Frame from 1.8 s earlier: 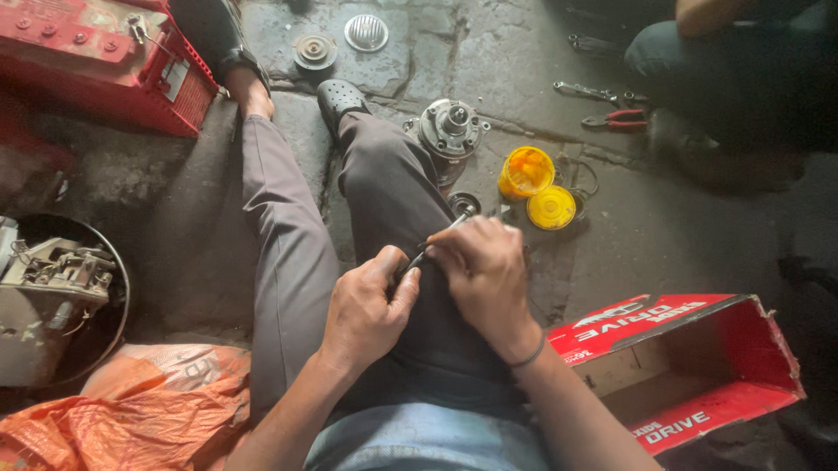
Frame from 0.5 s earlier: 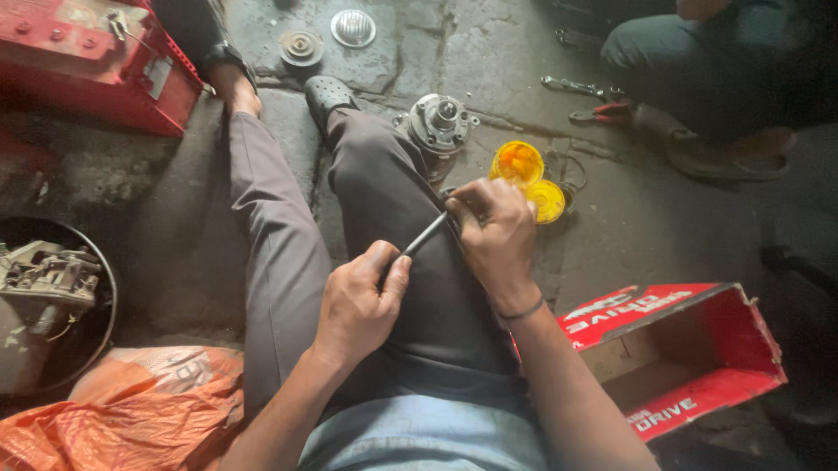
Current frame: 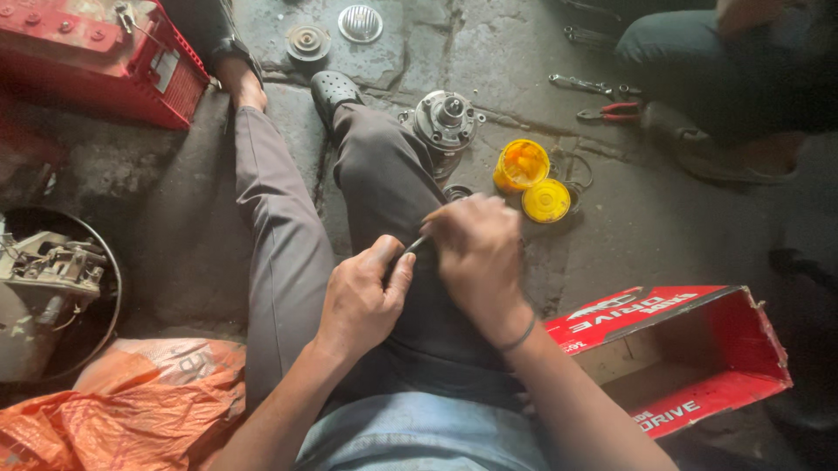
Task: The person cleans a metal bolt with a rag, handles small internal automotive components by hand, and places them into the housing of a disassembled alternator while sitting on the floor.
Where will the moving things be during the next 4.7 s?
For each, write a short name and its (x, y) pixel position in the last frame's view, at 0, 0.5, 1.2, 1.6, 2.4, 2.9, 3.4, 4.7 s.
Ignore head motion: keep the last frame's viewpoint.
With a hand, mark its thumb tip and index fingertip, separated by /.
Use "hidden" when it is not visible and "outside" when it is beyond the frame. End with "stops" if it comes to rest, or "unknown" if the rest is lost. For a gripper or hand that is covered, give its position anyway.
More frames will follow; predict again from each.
small dark abrasive rag: (429, 228) (409, 239) (423, 235) (408, 240) (407, 241) (428, 230) (455, 210) (410, 239)
right hand: (438, 224)/(441, 220) (420, 239)/(422, 237) (435, 222)/(439, 221) (426, 234)/(427, 230) (420, 240)/(422, 235) (423, 234)/(429, 227) (449, 202)/(458, 203) (426, 242)/(431, 235)

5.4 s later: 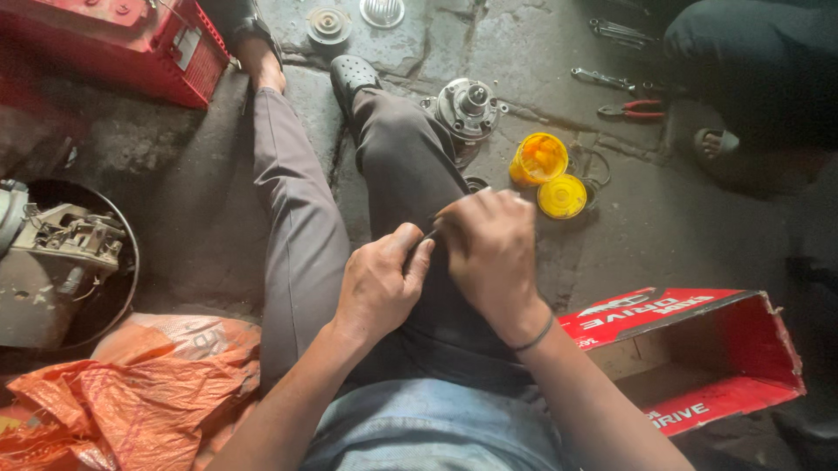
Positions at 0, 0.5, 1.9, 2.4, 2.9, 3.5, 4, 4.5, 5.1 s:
small dark abrasive rag: (439, 224) (445, 217) (426, 222) (470, 193) (448, 208) (471, 188) (439, 212) stops
left hand: (431, 242)/(412, 252) (423, 236)/(410, 253) (420, 226)/(411, 252) (416, 225)/(411, 257) (419, 224)/(412, 253) (415, 220)/(417, 264) (415, 218)/(416, 262) (417, 222)/(416, 260) (428, 232)/(417, 251)
right hand: (451, 216)/(459, 213) (442, 227)/(447, 221) (432, 228)/(441, 221) (457, 192)/(466, 190) (455, 201)/(464, 200) (463, 187)/(475, 183) (452, 202)/(462, 200) (442, 220)/(450, 212) (456, 204)/(468, 200)

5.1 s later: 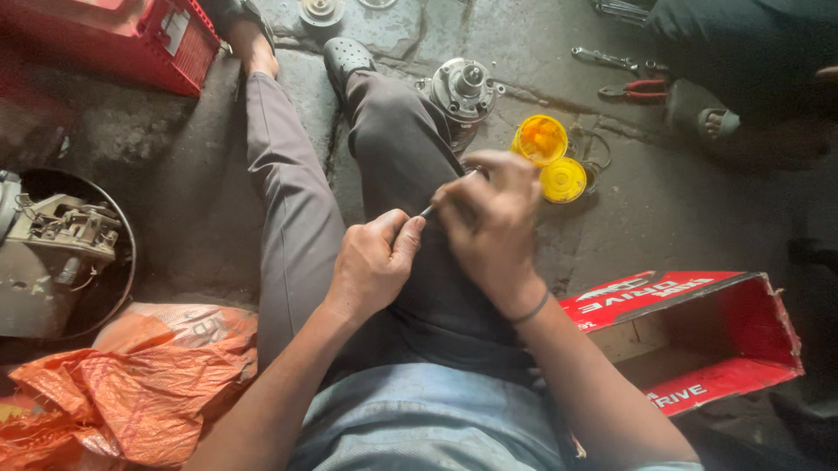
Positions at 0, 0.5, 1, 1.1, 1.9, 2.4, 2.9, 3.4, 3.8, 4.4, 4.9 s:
long metal bolt: (436, 204) (434, 205) (435, 205) (431, 207) (429, 206) (437, 203) (438, 203) (436, 200) (400, 204) (460, 280) (469, 295)
small dark abrasive rag: (437, 203) (444, 193) (461, 179) (421, 207) (435, 196) (466, 174) (467, 173) (531, 163) (685, 177) (591, 208) (525, 227)
left hand: (421, 219)/(410, 240) (415, 219)/(407, 244) (415, 218)/(410, 242) (417, 216)/(409, 240) (411, 216)/(405, 246) (416, 219)/(408, 245) (416, 222)/(408, 249) (413, 225)/(405, 250) (368, 243)/(372, 271) (416, 322)/(403, 320) (420, 323)/(411, 314)
right hand: (449, 191)/(460, 187) (435, 201)/(447, 194) (455, 172)/(467, 170) (437, 200)/(444, 198) (431, 208)/(439, 198) (466, 168)/(477, 161) (463, 173)/(470, 162) (536, 153)/(542, 150) (698, 167)/(702, 174) (607, 194)/(607, 196) (534, 213)/(534, 216)

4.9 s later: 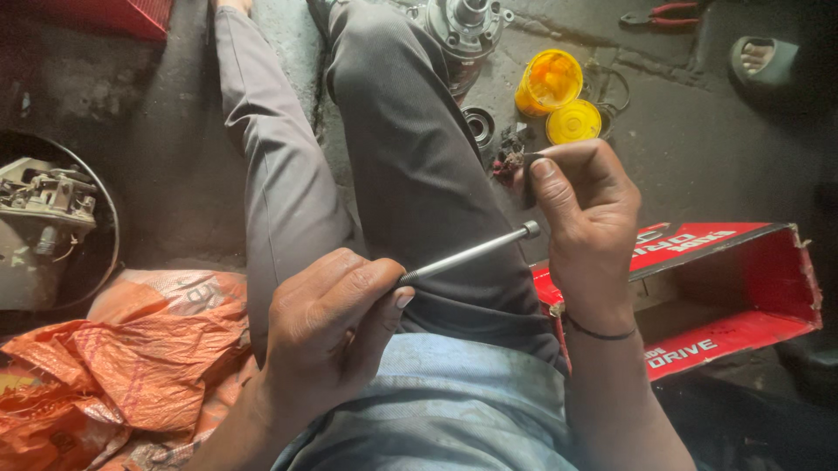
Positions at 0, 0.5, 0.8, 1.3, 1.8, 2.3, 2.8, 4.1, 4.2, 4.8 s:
long metal bolt: (465, 256) (470, 261) (472, 261) (451, 248) (429, 224) (447, 197) (437, 205) (434, 198) (436, 198) (451, 174)
small dark abrasive rag: (529, 179) (521, 185) (522, 186) (523, 181) (520, 190) (491, 188) (464, 186) (424, 190) (425, 190) (444, 165)
left hand: (411, 287)/(400, 278) (413, 289)/(407, 263) (413, 289)/(407, 259) (395, 277)/(392, 252) (390, 249)/(388, 235) (406, 222)/(401, 237) (409, 224)/(405, 234) (412, 203)/(398, 228) (414, 201)/(405, 215) (425, 173)/(414, 179)
right hand: (540, 164)/(539, 167) (528, 168)/(528, 171) (528, 170)/(528, 171) (531, 166)/(529, 167) (527, 176)/(527, 170) (498, 179)/(504, 169) (468, 183)/(473, 165) (427, 200)/(433, 186) (430, 194)/(437, 182) (460, 171)/(465, 157)

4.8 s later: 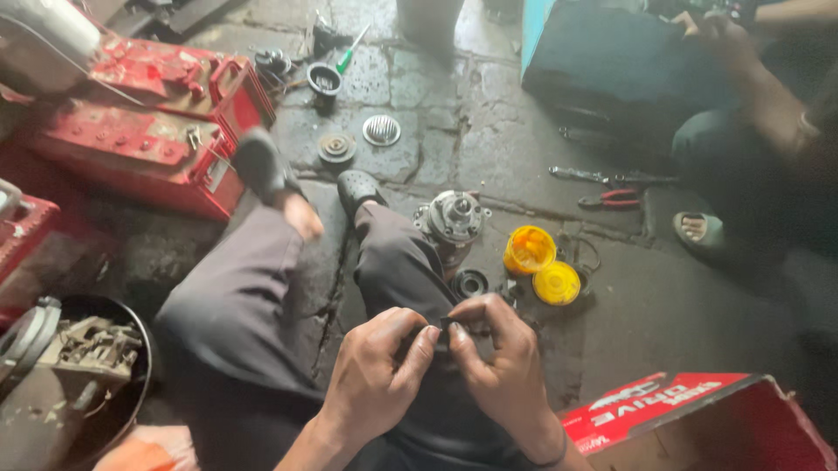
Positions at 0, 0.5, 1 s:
long metal bolt: (452, 330) (432, 287) (361, 235)
small dark abrasive rag: (446, 323) (439, 290) (484, 275)
left hand: (432, 330)/(424, 334) (422, 287)/(414, 289) (338, 152)/(353, 181)
right hand: (458, 327)/(461, 317) (449, 298)/(446, 293) (492, 283)/(484, 264)

